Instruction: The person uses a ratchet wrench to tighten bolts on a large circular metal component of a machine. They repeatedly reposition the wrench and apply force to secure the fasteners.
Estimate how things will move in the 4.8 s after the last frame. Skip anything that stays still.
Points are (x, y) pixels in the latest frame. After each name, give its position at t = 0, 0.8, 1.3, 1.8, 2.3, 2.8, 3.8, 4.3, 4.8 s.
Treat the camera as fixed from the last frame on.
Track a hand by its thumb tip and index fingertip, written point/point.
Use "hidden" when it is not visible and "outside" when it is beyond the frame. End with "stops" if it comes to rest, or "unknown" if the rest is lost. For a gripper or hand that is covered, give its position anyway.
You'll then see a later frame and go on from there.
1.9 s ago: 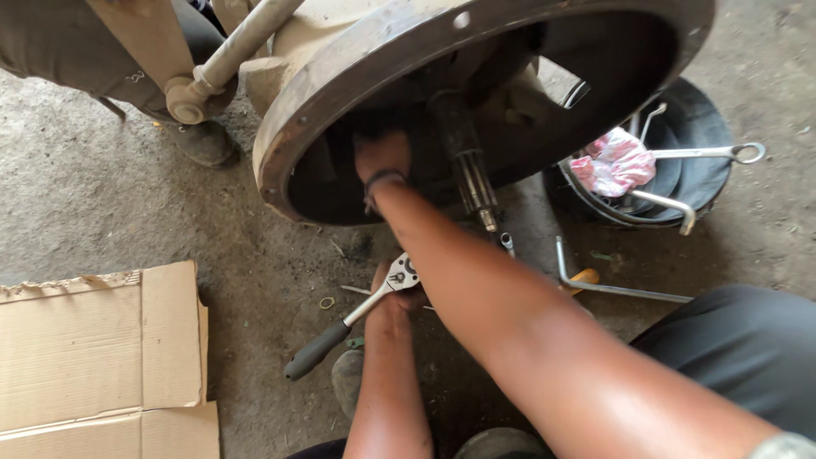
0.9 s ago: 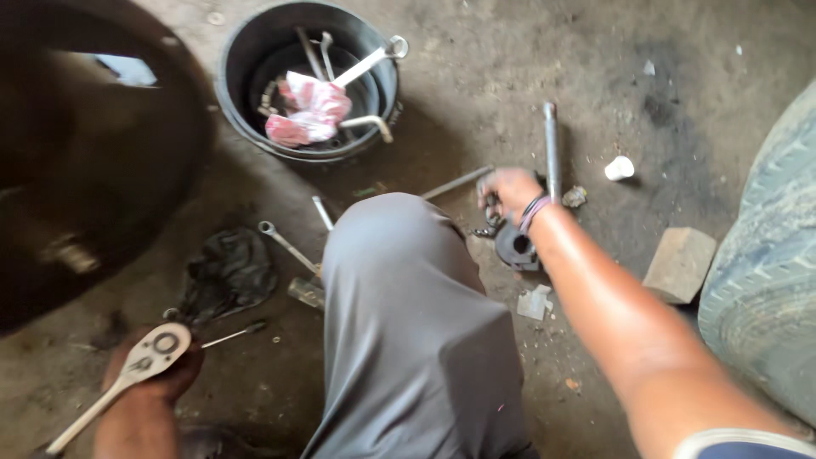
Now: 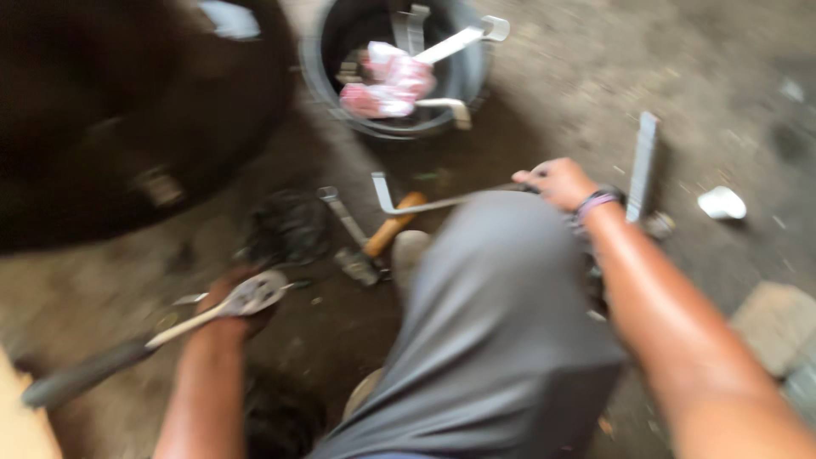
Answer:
ratchet wrench with black grip and socket extension: (166, 338) (187, 329) (199, 277) (184, 268) (193, 238) (201, 202) (229, 266) (270, 209) (207, 251)
dark steel bolt: hidden hidden hidden (131, 104) (124, 81) (135, 85) (148, 82) (152, 69) (164, 79)
left hand: (261, 265)/(265, 267) (229, 233)/(241, 231) (152, 229)/(194, 218) (61, 267)/(88, 257) (53, 239)/(71, 237) (140, 189)/(125, 191) (168, 296)/(204, 303) (221, 213)/(206, 208) (74, 273)/(96, 291)
right hand: (519, 178)/(529, 186) (231, 223)/(251, 253) (258, 228)/(262, 228) (247, 216)/(250, 219) (252, 201)/(257, 204) (271, 172)/(265, 184) (250, 205)/(270, 206) (271, 174)/(275, 187) (255, 194)/(258, 196)

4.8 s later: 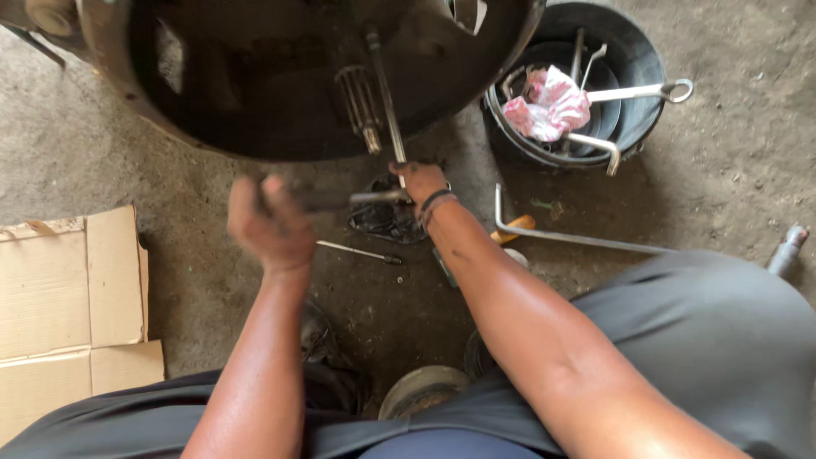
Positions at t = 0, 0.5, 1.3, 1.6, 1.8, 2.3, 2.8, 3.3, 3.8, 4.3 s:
ratchet wrench with black grip and socket extension: (347, 199) (357, 222) (340, 197) (352, 220) (355, 216) (415, 195) (397, 229) (462, 234) (470, 228) (467, 249)
left hand: (273, 178)/(273, 200) (295, 225)/(308, 235) (264, 180)/(266, 198) (304, 226)/(321, 250) (294, 209)/(301, 219) (402, 183)/(410, 175) (370, 220)/(378, 218) (417, 237)/(397, 216) (429, 220)/(413, 205) (435, 195)/(428, 216)
right hand: (390, 163)/(388, 166) (399, 155)/(404, 162) (397, 154)/(399, 163) (387, 172)/(405, 181) (410, 153)/(411, 156) (426, 176)/(412, 177) (374, 165)/(381, 163) (424, 244)/(432, 225) (483, 225)/(508, 212) (495, 227)/(511, 221)

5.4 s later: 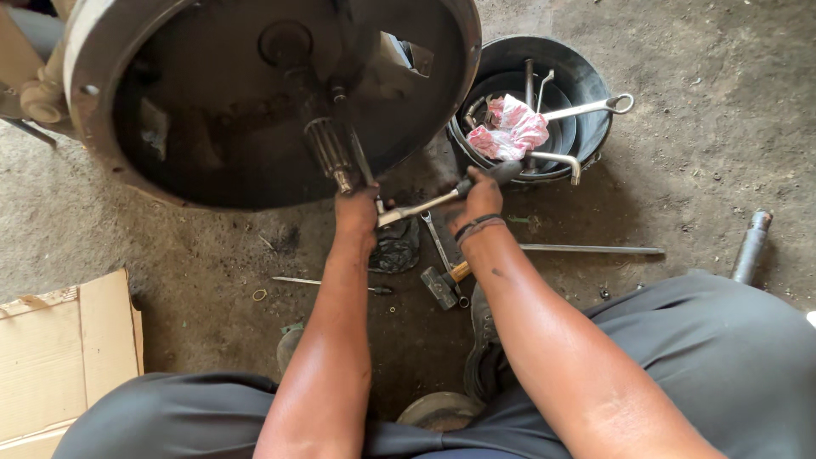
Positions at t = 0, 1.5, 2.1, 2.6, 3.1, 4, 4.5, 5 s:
ratchet wrench with black grip and socket extension: (451, 195) (378, 175) (460, 194) (361, 239) (465, 206) (460, 183) (428, 197) (447, 179)
left hand: (378, 187)/(378, 179) (373, 186)/(386, 181) (383, 198)/(378, 204) (380, 194)/(402, 197) (403, 191)/(405, 197) (399, 201)/(401, 202) (398, 205)/(404, 209) (403, 202)/(407, 200)
right hand: (470, 169)/(463, 174) (364, 167)/(369, 171) (517, 141)/(509, 144) (279, 281)/(280, 241) (504, 176)/(502, 180) (508, 123)/(516, 111) (459, 138)/(461, 139) (460, 119)/(464, 114)

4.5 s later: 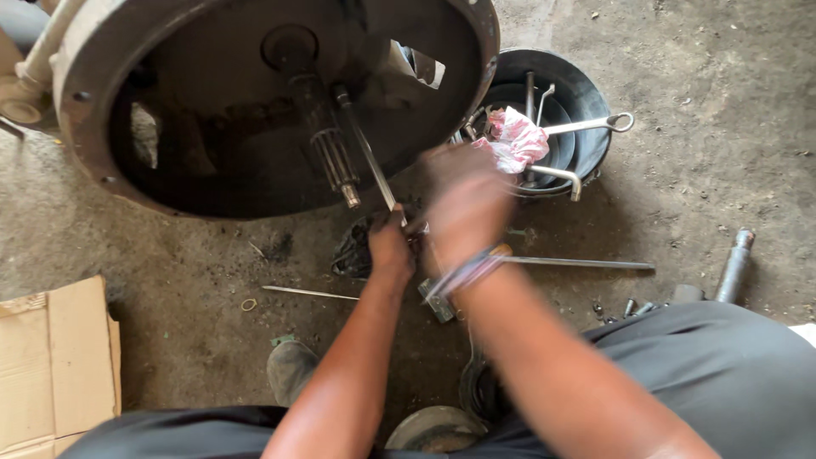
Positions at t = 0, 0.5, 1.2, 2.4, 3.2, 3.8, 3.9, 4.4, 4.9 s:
ratchet wrench with black grip and socket extension: (431, 204) (449, 186) (367, 238) (420, 185) (363, 243) (455, 195) (377, 231) (479, 201) (354, 238)
left hand: (398, 210)/(403, 215) (403, 208)/(406, 206) (400, 200)/(416, 206) (398, 206)/(402, 205) (394, 218)/(400, 213) (407, 209)/(410, 212) (399, 216)/(407, 215) (410, 201)/(419, 202) (379, 211)/(397, 209)
right hand: (469, 147)/(469, 148) (468, 127)/(472, 123) (308, 263)/(311, 228) (412, 169)/(420, 166) (311, 267)/(323, 236) (478, 154)/(481, 153) (347, 219)/(364, 189) (526, 157)/(520, 159) (314, 255)/(329, 217)

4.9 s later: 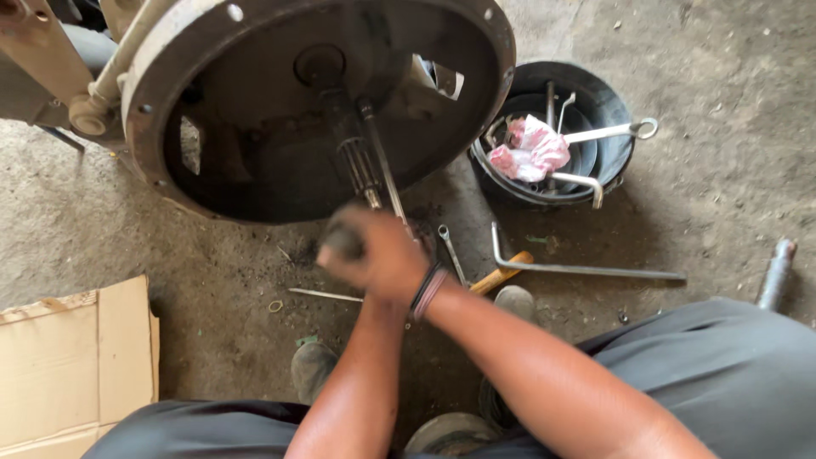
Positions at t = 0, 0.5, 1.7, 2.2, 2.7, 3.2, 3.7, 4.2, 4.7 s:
ratchet wrench with black grip and socket extension: (370, 240) (488, 210) (391, 243) (481, 208) (463, 197) (358, 246) (493, 212) (441, 182) (359, 258)
left hand: (394, 215)/(412, 213) (423, 210)/(425, 210) (436, 235)/(427, 215) (419, 206)/(429, 209) (416, 209)/(421, 212) (396, 212)/(413, 219) (418, 206)/(421, 204) (413, 208)/(419, 205) (408, 208)/(422, 209)
right hand: (331, 254)/(345, 218) (540, 171)/(526, 171) (338, 280)/(354, 247) (510, 166)/(500, 180) (469, 163)/(466, 166) (345, 267)/(355, 236) (490, 180)/(480, 195) (431, 181)/(435, 187) (364, 276)/(373, 250)

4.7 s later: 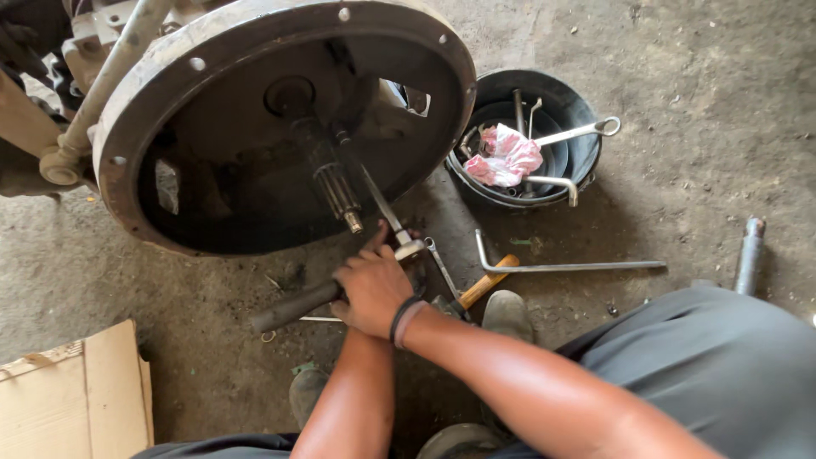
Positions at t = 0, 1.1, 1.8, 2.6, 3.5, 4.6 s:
ratchet wrench with black grip and socket extension: (342, 287) (463, 224) (464, 217) (470, 221) (329, 312) (352, 288)
left hand: (387, 230)/(401, 229) (391, 234)/(397, 231) (394, 231)/(398, 231) (399, 229)/(398, 231) (364, 273)/(373, 268) (365, 291)/(363, 277)
right hand: (349, 306)/(355, 278) (454, 200)/(445, 211) (443, 208)/(438, 212) (429, 220)/(427, 220) (321, 341)/(331, 322) (318, 266)/(316, 259)

